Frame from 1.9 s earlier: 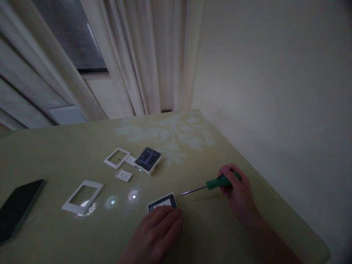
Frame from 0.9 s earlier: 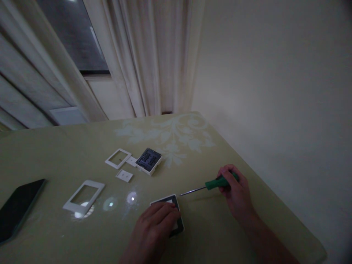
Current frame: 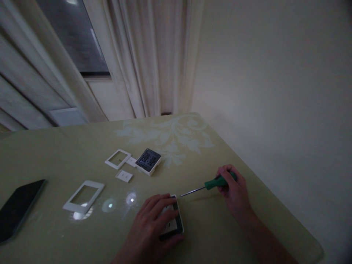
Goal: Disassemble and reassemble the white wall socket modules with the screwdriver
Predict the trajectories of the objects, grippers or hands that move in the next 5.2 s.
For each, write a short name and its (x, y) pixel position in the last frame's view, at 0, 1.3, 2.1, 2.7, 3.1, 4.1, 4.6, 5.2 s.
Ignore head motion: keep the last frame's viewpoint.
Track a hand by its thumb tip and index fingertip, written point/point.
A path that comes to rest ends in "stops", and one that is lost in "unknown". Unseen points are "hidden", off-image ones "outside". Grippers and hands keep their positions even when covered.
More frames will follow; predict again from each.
five-hole wall socket module in white box: (167, 219) (166, 216) (162, 218) (166, 204) (148, 202) (143, 201) (144, 203) (147, 205)
left hand: (181, 231)/(180, 213) (171, 209)/(176, 209) (166, 211)/(170, 209) (171, 211)/(165, 182) (140, 191)/(153, 180) (142, 196)/(142, 180) unknown

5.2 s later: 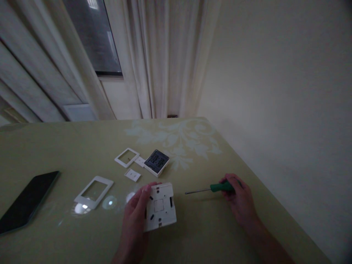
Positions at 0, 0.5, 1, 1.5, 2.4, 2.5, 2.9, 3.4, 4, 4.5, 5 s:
green-handled screwdriver: (215, 188) (216, 187) (216, 187) (213, 186) (191, 183) (190, 185) stops
five-hole wall socket module in white box: (159, 206) (176, 217) (180, 216) (179, 217) (181, 215) (181, 215) (181, 215) (181, 215) (183, 211) (186, 210) (186, 214)
left hand: (152, 188)/(156, 187) (185, 231)/(189, 214) (194, 244)/(202, 226) (192, 241)/(203, 228) (169, 205)/(173, 201) (169, 205)/(173, 200) (173, 221)/(173, 219) (175, 219)/(180, 222) (177, 221)/(186, 218) (192, 237)/(195, 230) (196, 235)/(196, 230)
right hand: (225, 174)/(224, 181) (226, 174)/(225, 181) (227, 173)/(225, 181) (226, 173)/(223, 182) (201, 168)/(199, 178) (200, 169)/(198, 179) stops

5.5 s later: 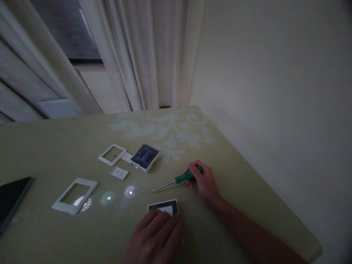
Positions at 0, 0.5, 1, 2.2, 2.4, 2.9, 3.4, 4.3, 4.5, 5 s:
green-handled screwdriver: (179, 179) (179, 179) (180, 179) (181, 178) (183, 174) (184, 180) (172, 178) (170, 178) (162, 179) (153, 191)
five-hole wall socket module in white box: (164, 224) (165, 223) (164, 223) (164, 227) (163, 229) (157, 207) (156, 203) (156, 202) (155, 202) (152, 204)
left hand: (181, 235)/(184, 226) (178, 232)/(182, 225) (176, 234)/(183, 223) (181, 231)/(180, 215) (172, 242)/(173, 200) (166, 210)/(162, 181) (167, 211)/(163, 182) stops
right hand: (188, 162)/(189, 171) (188, 162)/(189, 171) (189, 162)/(189, 171) (189, 162)/(190, 170) (196, 158)/(195, 167) (185, 150)/(189, 161) (169, 154)/(174, 165) (158, 172)/(165, 178) (164, 183)/(145, 174) (153, 202)/(140, 182)

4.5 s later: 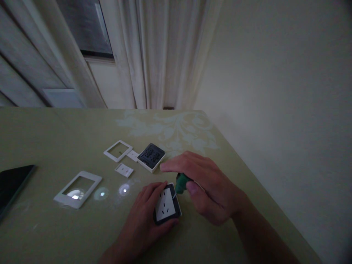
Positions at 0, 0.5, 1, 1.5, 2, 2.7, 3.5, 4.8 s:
green-handled screwdriver: (182, 183) (175, 194) (177, 187) (179, 193) (188, 194) (183, 189) (188, 193) (180, 190)
right hand: (184, 186)/(164, 175) (174, 205)/(162, 183) (180, 192)/(163, 173) (183, 200)/(166, 179) (175, 200)/(168, 173) (181, 203)/(164, 170) (176, 198)/(167, 173) (182, 198)/(163, 175)

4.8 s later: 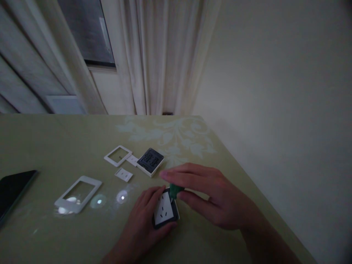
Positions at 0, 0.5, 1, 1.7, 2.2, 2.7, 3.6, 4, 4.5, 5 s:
green-handled screwdriver: (175, 190) (177, 183) (177, 185) (175, 189) (177, 188) (179, 184) (179, 191) (189, 194) (199, 181) (203, 177)
five-hole wall socket module in white box: (165, 208) (165, 209) (165, 209) (165, 209) (165, 208) (165, 208) (165, 208) (166, 212) (163, 233) (163, 233)
large white faceplate frame: (78, 194) (78, 194) (78, 194) (78, 194) (78, 194) (78, 194) (78, 194) (78, 194) (78, 194) (95, 206)
left hand: (169, 219)/(168, 188) (170, 218)/(168, 190) (169, 219)/(167, 188) (169, 218)/(167, 189) (168, 218)/(166, 189) (168, 217)/(166, 188) (169, 219)/(168, 189) (170, 226)/(169, 192) (106, 189)/(90, 177) (107, 205)/(95, 196)
right hand: (178, 198)/(160, 176) (176, 203)/(160, 189) (174, 200)/(164, 169) (175, 200)/(157, 176) (178, 198)/(162, 174) (175, 194)/(165, 173) (172, 202)/(171, 184) (189, 185)/(200, 167) (211, 181)/(215, 181) (216, 179)/(215, 179)

